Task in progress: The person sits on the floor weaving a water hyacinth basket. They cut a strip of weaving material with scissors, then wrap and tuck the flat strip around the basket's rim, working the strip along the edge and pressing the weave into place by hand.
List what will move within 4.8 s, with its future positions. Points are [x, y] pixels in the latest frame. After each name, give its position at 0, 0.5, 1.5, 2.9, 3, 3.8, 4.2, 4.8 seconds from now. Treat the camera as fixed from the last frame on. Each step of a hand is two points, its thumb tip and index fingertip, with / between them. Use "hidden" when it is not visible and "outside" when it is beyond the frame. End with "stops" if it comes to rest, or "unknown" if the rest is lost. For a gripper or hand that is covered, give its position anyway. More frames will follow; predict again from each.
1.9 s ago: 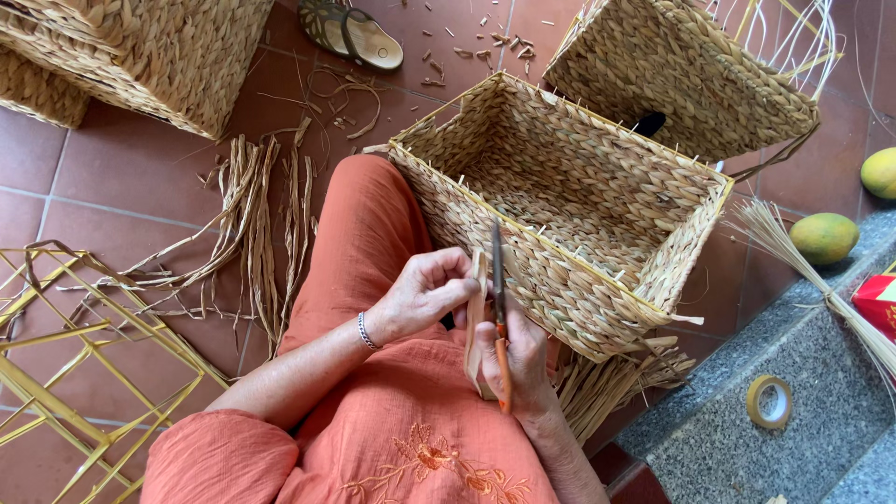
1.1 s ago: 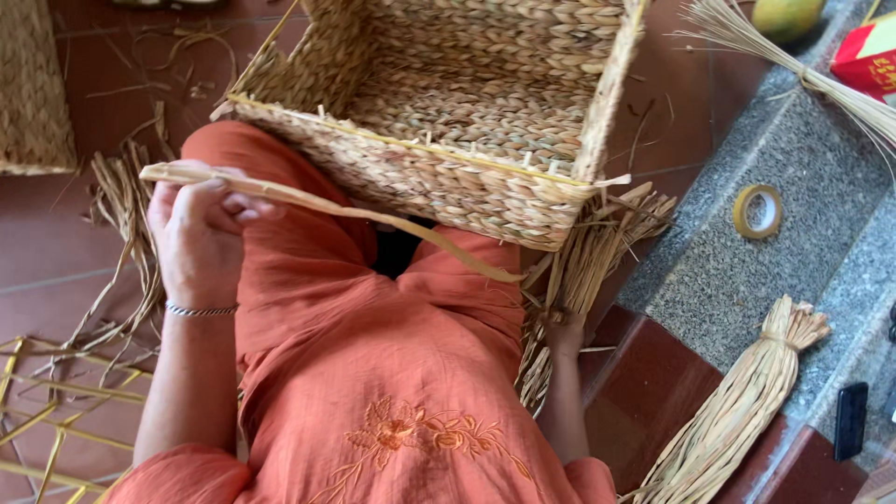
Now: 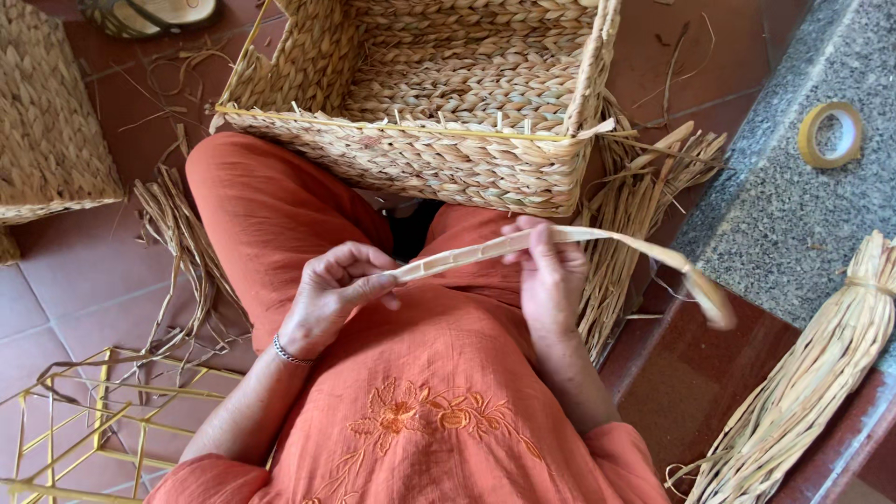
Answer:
flat water hyacinth strip: [546, 235] [581, 212] [850, 197] [553, 144] [552, 143] [564, 141] [575, 150] [571, 170]
woven basket with yellow wire rim: [427, 77] [427, 77] [470, 57] [459, 41] [458, 44] [453, 44] stops
left hand: [382, 279]/[385, 267] [331, 271]/[337, 260] [563, 189]/[590, 132] [542, 136]/[546, 126] [541, 145]/[545, 131] [544, 134]/[546, 127] [559, 164]/[560, 146] [545, 164]/[548, 153]
right hand: [545, 230]/[527, 227] [687, 185]/[670, 179] [881, 184]/[881, 184] [560, 147]/[565, 156] [562, 143]/[568, 152] [577, 152]/[581, 150] [570, 162]/[580, 159] [566, 182]/[580, 208]

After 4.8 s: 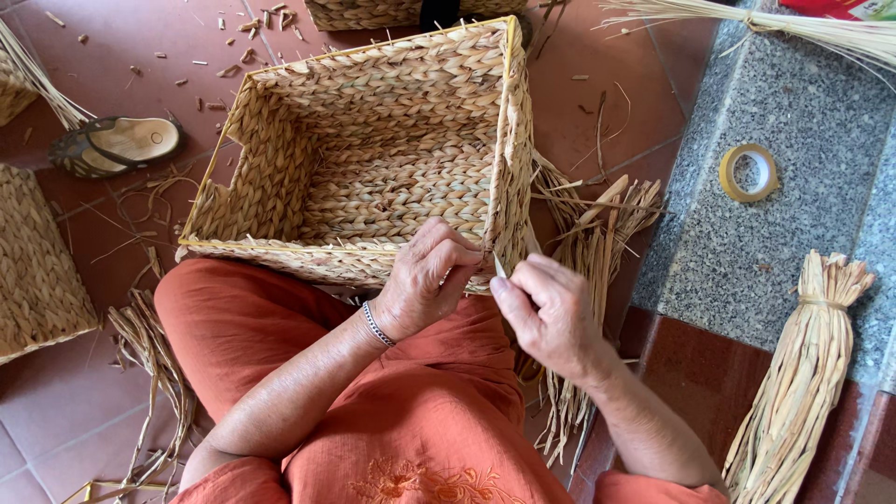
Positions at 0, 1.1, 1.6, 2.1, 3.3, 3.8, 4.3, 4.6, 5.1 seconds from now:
flat water hyacinth strip: [498, 269] [422, 289] [455, 195] [425, 193] outside [330, 35] outside outside outside
woven basket with yellow wire rim: [370, 165] [357, 171] [374, 135] [387, 142] [391, 131] stops
left hand: [473, 265]/[470, 260] [469, 270]/[469, 245] [487, 128]/[518, 154] [494, 115]/[531, 148] outside outside [465, 68]/[478, 80] [512, 109]/[510, 114] [531, 147]/[534, 135]
right hand: [496, 280]/[515, 302] [467, 267]/[510, 225] [520, 187]/[551, 133] [533, 177]/[560, 140] [561, 150]/[573, 151] [559, 162]/[570, 160] [544, 163]/[560, 156] [541, 168]/[559, 161] [541, 175]/[571, 177]

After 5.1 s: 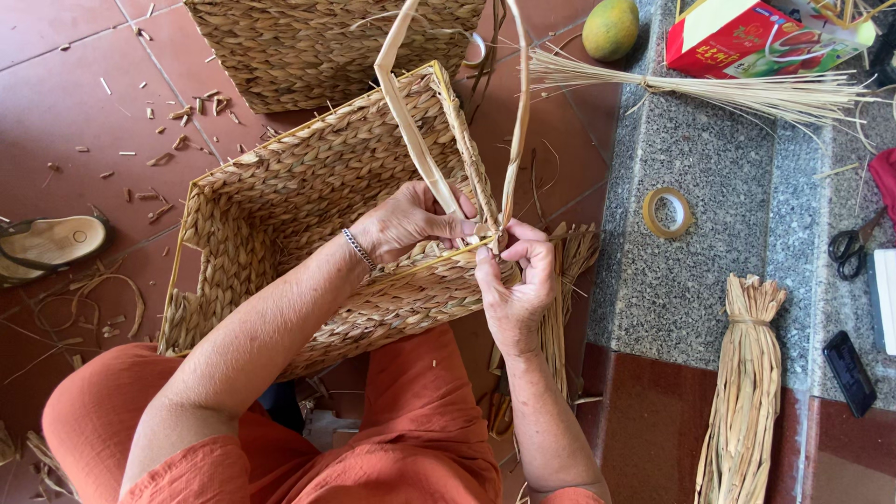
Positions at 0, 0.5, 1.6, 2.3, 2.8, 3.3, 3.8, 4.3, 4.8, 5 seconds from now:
flat water hyacinth strip: [403, 21] [438, 14] [474, 9] [497, 68] [470, 236] [500, 367] [476, 301] [477, 275] [511, 338] [534, 335]
left hand: [469, 227]/[470, 214] [474, 233]/[472, 221] [484, 245]/[488, 241] [483, 249]/[458, 244] [474, 243]/[455, 239] [475, 247]/[487, 213] [477, 259]/[474, 252] [473, 258]/[473, 249] [467, 267]/[477, 253] [481, 267]/[479, 254]
right hand: [481, 252]/[508, 254] [478, 252]/[494, 253] [484, 257]/[494, 255] [503, 306]/[518, 310] [523, 455]/[518, 465] [540, 498]/[535, 490] [506, 372]/[512, 356] [467, 286]/[477, 297] [507, 288]/[509, 317] [544, 278]/[534, 316]

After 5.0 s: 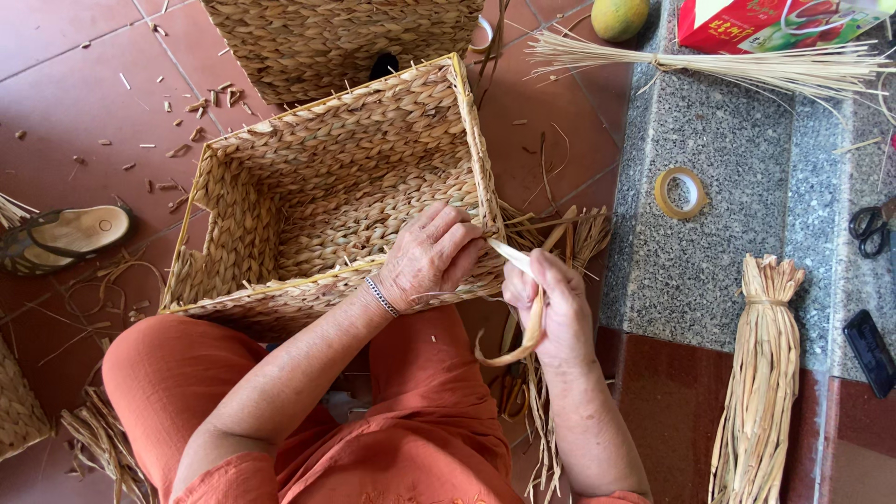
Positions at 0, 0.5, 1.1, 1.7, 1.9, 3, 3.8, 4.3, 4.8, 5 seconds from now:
flat water hyacinth strip: [535, 315] [408, 285] [371, 274] [389, 239] [374, 233] outside outside outside outside outside
woven basket with yellow wire rim: [336, 203] [333, 202] [343, 195] [331, 224] [317, 245] [330, 250] [330, 249] [338, 252] [330, 240] [329, 242]
left hand: [480, 248]/[477, 234] [481, 217]/[478, 226] [329, 270]/[322, 219] [365, 286]/[351, 294] [334, 251]/[313, 207] outside outside outside/[251, 19] [402, 100]/[401, 93] [406, 105]/[402, 98]
right hand: [544, 257]/[535, 296] [475, 253]/[505, 213] [491, 210]/[504, 199] [450, 98]/[454, 84] [419, 98]/[422, 90] [424, 102]/[424, 95] [425, 105]/[428, 97] [428, 100]/[431, 99] [428, 115]/[431, 96] [427, 117]/[430, 97]

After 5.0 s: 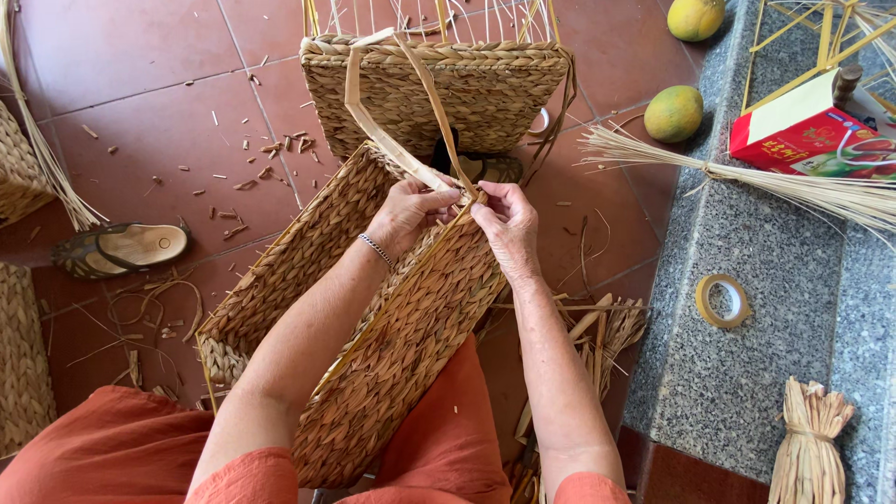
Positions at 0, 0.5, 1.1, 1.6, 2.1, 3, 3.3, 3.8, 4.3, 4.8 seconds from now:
flat water hyacinth strip: [370, 39] [368, 42] [417, 29] [442, 113] [530, 269] [515, 291] [486, 239] [492, 236] [499, 268] [441, 245]
left hand: [455, 192]/[453, 184] [463, 196]/[460, 191] [464, 183]/[464, 192] [476, 201]/[463, 197] [470, 196]/[461, 186] [470, 198]/[462, 199] [473, 190]/[468, 191] [467, 213]/[463, 201] [466, 230]/[466, 182] [421, 184]/[440, 190]
right hand: [474, 206]/[480, 186] [475, 208]/[489, 198] [477, 209]/[487, 209] [527, 279]/[535, 283] [655, 392]/[662, 397] [593, 338]/[600, 319] [494, 246]/[499, 232] [494, 252]/[501, 262] [492, 264]/[498, 282] [477, 201]/[479, 178]

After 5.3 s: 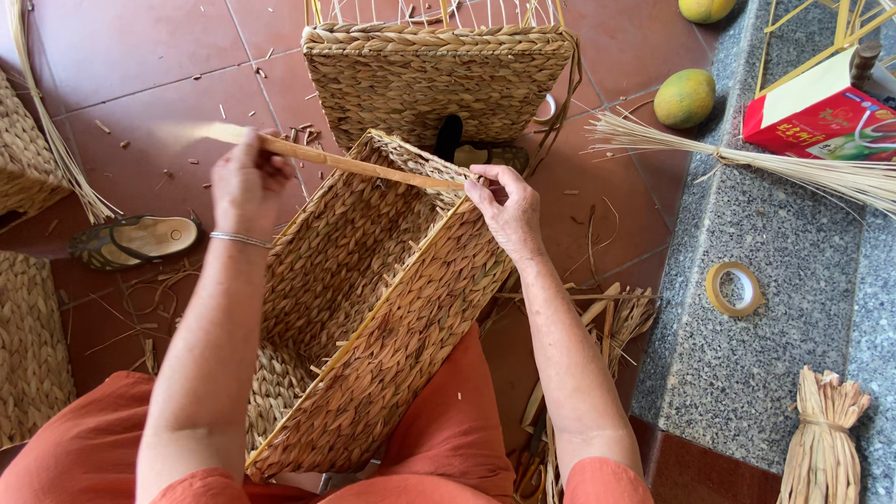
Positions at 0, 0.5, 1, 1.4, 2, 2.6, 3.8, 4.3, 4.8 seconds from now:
flat water hyacinth strip: [315, 157] [248, 133] [224, 114] [347, 115] [395, 48] [375, 69] [506, 321] [524, 332] [479, 268]
left hand: [254, 124]/[275, 130] [154, 87]/[65, 58] [186, 99]/[222, 108] [385, 148]/[402, 165] [464, 185]/[457, 172] [465, 189]/[466, 184] [464, 202]/[453, 189] [464, 207]/[462, 205] [457, 210]/[453, 208]
right hand: [469, 185]/[474, 170] [472, 201]/[477, 168] [474, 198]/[478, 168] [475, 200]/[480, 167] [477, 200]/[493, 196] [473, 200]/[484, 202] [560, 467]/[562, 468] [590, 477]/[588, 474] [483, 251]/[486, 233]

